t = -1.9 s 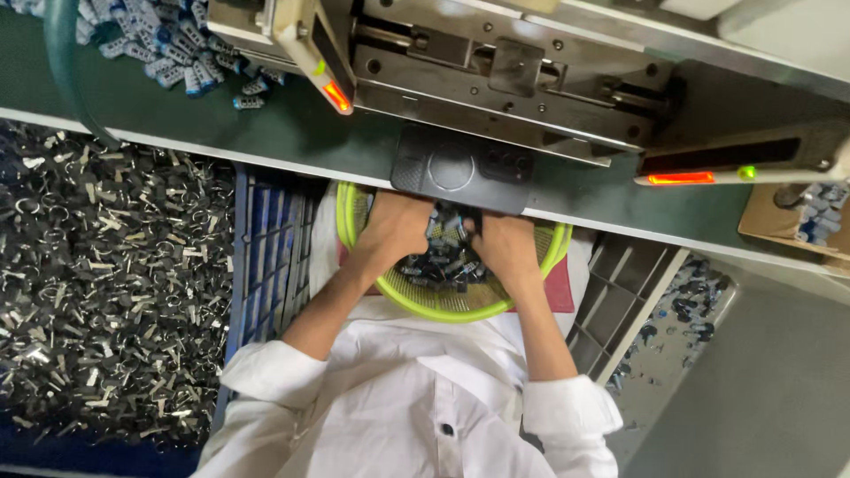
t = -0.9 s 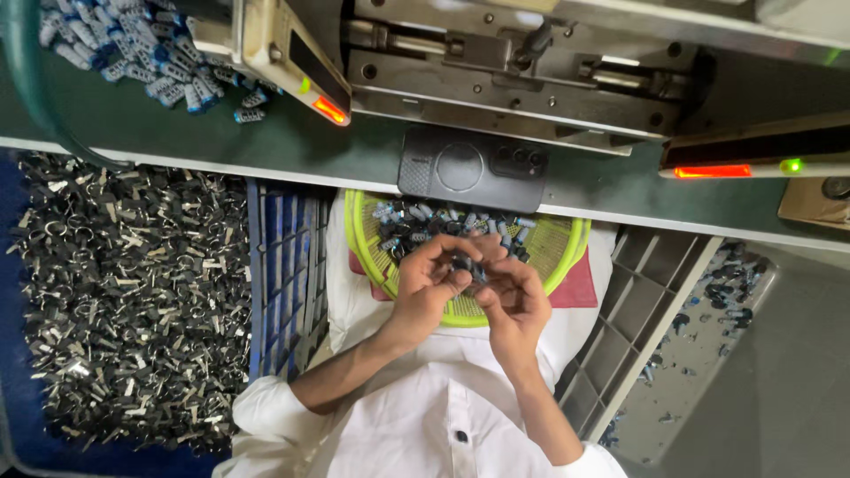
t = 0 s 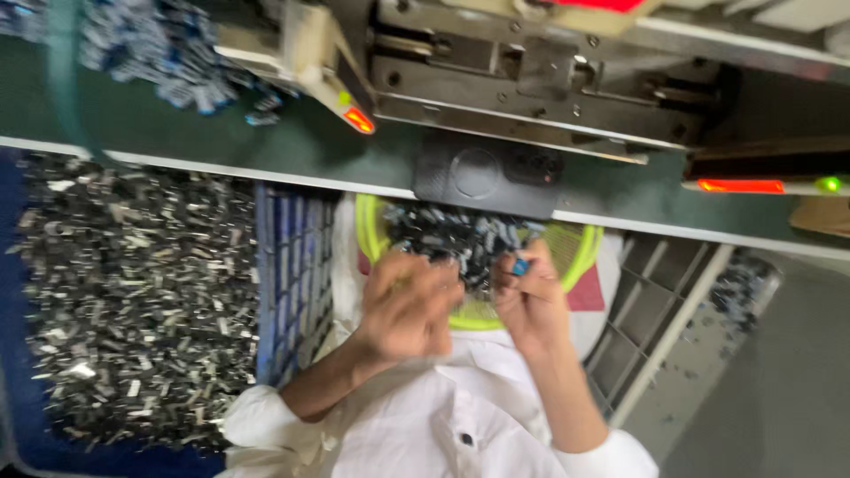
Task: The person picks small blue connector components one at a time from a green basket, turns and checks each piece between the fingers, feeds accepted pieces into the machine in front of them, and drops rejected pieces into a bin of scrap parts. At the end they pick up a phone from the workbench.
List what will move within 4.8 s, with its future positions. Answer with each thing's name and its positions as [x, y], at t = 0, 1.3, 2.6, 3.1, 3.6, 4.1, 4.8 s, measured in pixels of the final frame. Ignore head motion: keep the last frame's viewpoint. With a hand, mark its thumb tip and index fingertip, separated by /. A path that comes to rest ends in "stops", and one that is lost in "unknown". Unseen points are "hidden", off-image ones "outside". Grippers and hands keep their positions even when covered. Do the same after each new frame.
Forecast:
small blue connector component: hidden [498, 287] [554, 75] hidden hidden hidden hidden
small blue connector component: hidden hidden hidden [500, 292] [530, 276] [566, 64] [557, 69]
left hand: [441, 297]/[450, 290] [483, 297]/[478, 282] [470, 241]/[469, 220] [473, 294]/[477, 286] [445, 302]/[449, 299] [424, 280]/[431, 281] [435, 272]/[430, 259]
right hand: [515, 271]/[531, 255] [505, 289]/[526, 279] [599, 86]/[572, 85] [496, 294]/[512, 283] [530, 274]/[548, 263] [589, 41]/[582, 44] [518, 227]/[545, 194]

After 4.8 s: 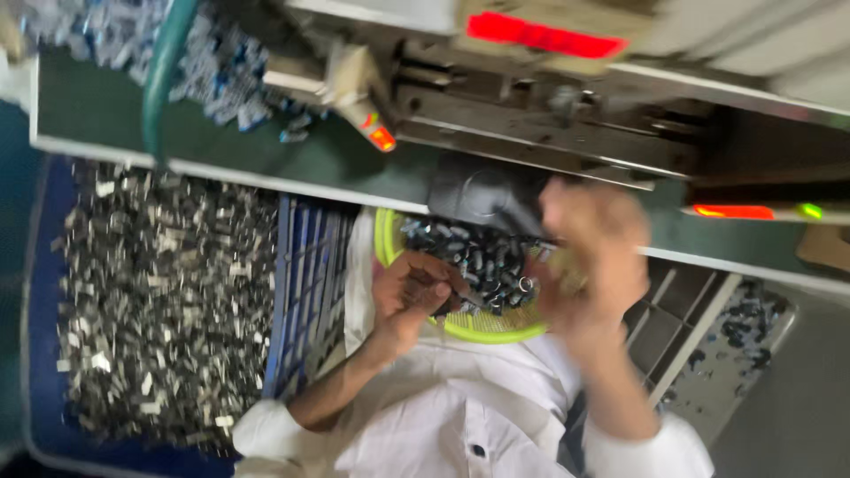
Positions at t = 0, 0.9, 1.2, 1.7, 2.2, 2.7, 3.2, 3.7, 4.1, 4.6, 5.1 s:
small blue connector component: [467, 297] [510, 288] [599, 253] [578, 98] [569, 105] hidden hidden hidden hidden hidden hidden
small blue connector component: hidden hidden hidden hidden [477, 300] [506, 292] [514, 284] [563, 93] [566, 98] hidden hidden
small blue connector component: hidden hidden hidden hidden hidden hidden hidden hidden [482, 279] [502, 285] [596, 211]
left hand: [445, 286]/[441, 273] [443, 324]/[454, 310] [370, 293]/[386, 268] [470, 262]/[474, 252] [440, 304]/[470, 297] [475, 302]/[479, 292] [446, 316]/[456, 304] [433, 295]/[438, 309] [451, 294]/[454, 291] [454, 297]/[465, 289] [269, 263]/[334, 257]
right hand: [525, 243]/[550, 213] [499, 291]/[520, 283] [572, 233]/[616, 219] [587, 89]/[577, 93] [488, 300]/[475, 281] [508, 299]/[526, 286] [514, 278]/[525, 273] [585, 86]/[574, 83] [483, 278]/[475, 250] [507, 289]/[525, 278] [581, 200]/[627, 211]

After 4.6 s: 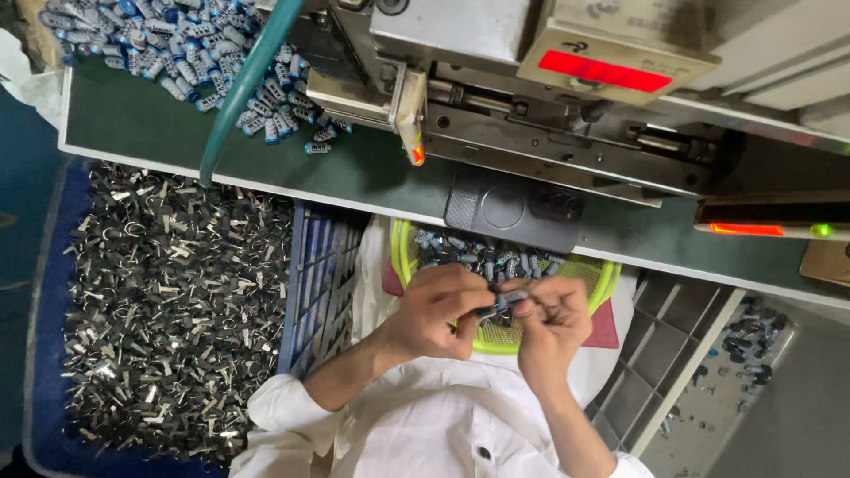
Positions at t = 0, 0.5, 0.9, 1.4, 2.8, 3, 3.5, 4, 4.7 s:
small blue connector component: [511, 297] [605, 227] [593, 117] [587, 128] hidden hidden hidden hidden hidden
small blue connector component: hidden hidden hidden hidden [605, 244] [600, 129] [586, 124] hidden hidden
small blue connector component: hidden hidden hidden hidden hidden hidden hidden [520, 298] [553, 276]
left hand: [470, 308]/[482, 300] [289, 272]/[352, 268] [471, 320]/[476, 290] [464, 302]/[471, 295] [462, 289]/[467, 283] [445, 310]/[464, 311] [436, 297]/[449, 297] [507, 304]/[503, 282] [265, 298]/[272, 273]
right hand: [520, 302]/[538, 291] [596, 216]/[641, 228] [607, 106]/[607, 115] [527, 323]/[517, 315] [601, 254]/[631, 250] [613, 125]/[611, 123] [517, 288]/[548, 259] [525, 304]/[545, 293] [543, 271]/[574, 264]

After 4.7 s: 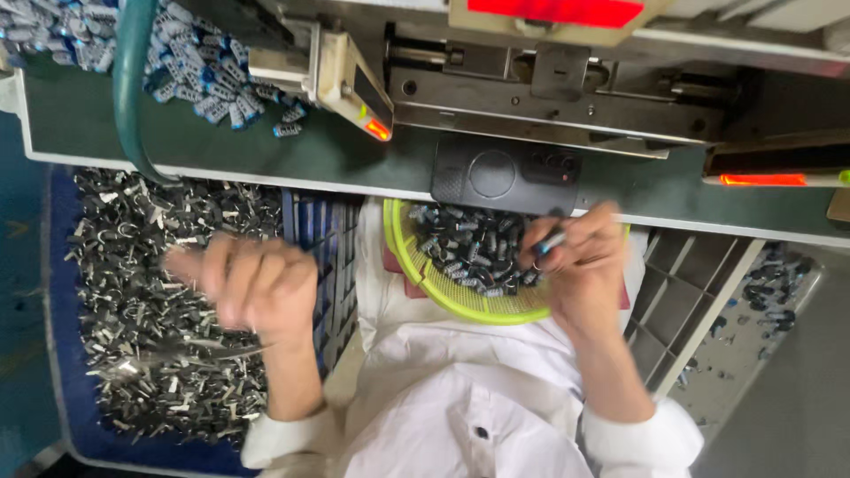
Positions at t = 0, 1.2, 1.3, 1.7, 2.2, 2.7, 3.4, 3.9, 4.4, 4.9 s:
small blue connector component: hidden [501, 282] [510, 286] [529, 276] [577, 56] [562, 68] hidden hidden hidden hidden
small blue connector component: hidden hidden hidden hidden hidden [436, 264] [493, 285] [574, 234] [544, 62] [543, 72]
left hand: [249, 291]/[253, 265] [496, 285]/[490, 274] [496, 293]/[489, 279] [488, 314]/[491, 303] [441, 273]/[459, 296] [449, 281]/[449, 259] [488, 299]/[482, 284] [413, 282]/[413, 260] [509, 259]/[499, 239] [510, 285]/[522, 264]
right hand: [539, 237]/[572, 227] [520, 285]/[519, 282] [527, 290]/[540, 277] [532, 275]/[545, 271] [609, 48]/[607, 35] [580, 145]/[581, 142] [506, 291]/[531, 282] [568, 221]/[576, 206] [599, 88]/[574, 62] [525, 282]/[548, 256]

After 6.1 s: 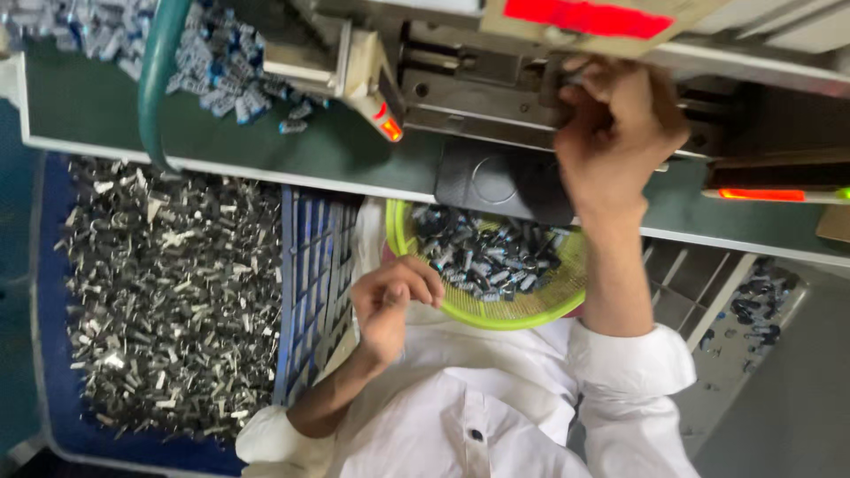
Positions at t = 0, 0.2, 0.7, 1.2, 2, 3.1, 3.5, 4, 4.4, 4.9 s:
small blue connector component: hidden hidden [482, 287] [500, 276] [570, 81] hidden hidden hidden hidden hidden
small blue connector component: hidden hidden hidden hidden hidden [539, 279] [552, 258] [579, 79] [575, 76] hidden
left hand: [402, 285]/[428, 297] [422, 279]/[439, 289] [485, 296]/[479, 278] [444, 317]/[440, 301] [509, 260]/[512, 252] [518, 287]/[517, 276] [468, 275]/[467, 264] [467, 280]/[473, 300] [475, 270]/[479, 282] [480, 282]/[488, 269]
right hand: [588, 80]/[585, 81] [608, 150]/[588, 124] [503, 292]/[516, 285] [504, 273]/[514, 266] [614, 100]/[591, 83] [534, 280]/[565, 275] [553, 253]/[581, 240] [601, 70]/[593, 72] [525, 256]/[522, 226] [511, 276]/[530, 265]

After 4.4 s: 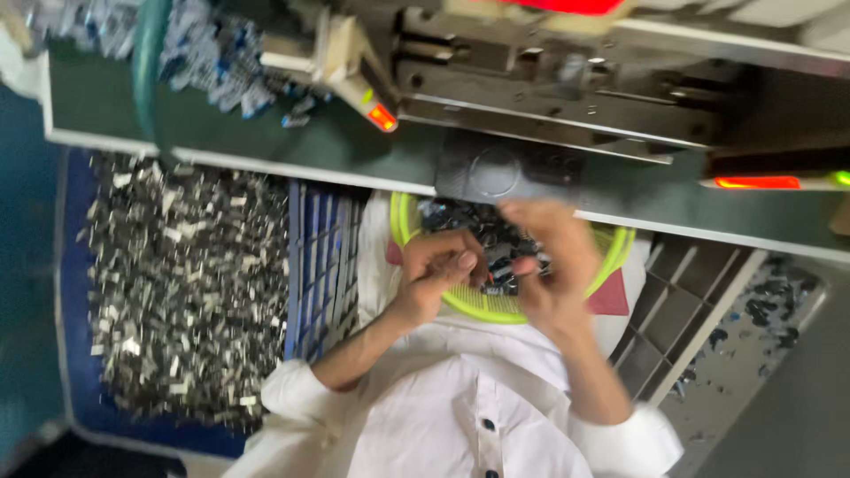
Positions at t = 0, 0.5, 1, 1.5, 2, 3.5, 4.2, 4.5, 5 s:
small blue connector component: hidden [505, 267] [575, 203] [558, 69] [548, 76] hidden hidden hidden hidden
small blue connector component: hidden hidden hidden hidden [508, 286] [569, 79] hidden hidden hidden
small blue connector component: hidden hidden hidden hidden hidden hidden [523, 264] [522, 271] [594, 53]
left hand: [473, 262]/[478, 275] [480, 275]/[487, 262] [374, 277]/[391, 269] [516, 255]/[519, 248] [490, 286]/[499, 272] [447, 269]/[460, 291] [493, 274]/[499, 262] [318, 263]/[314, 273] [514, 270]/[518, 260]
right hand: [521, 247]/[519, 218] [513, 270]/[533, 260] [575, 208]/[593, 192] [604, 89]/[574, 71] [514, 298]/[520, 268] [592, 97]/[574, 78] [525, 268]/[544, 260] [536, 260]/[540, 262] [614, 53]/[610, 42]

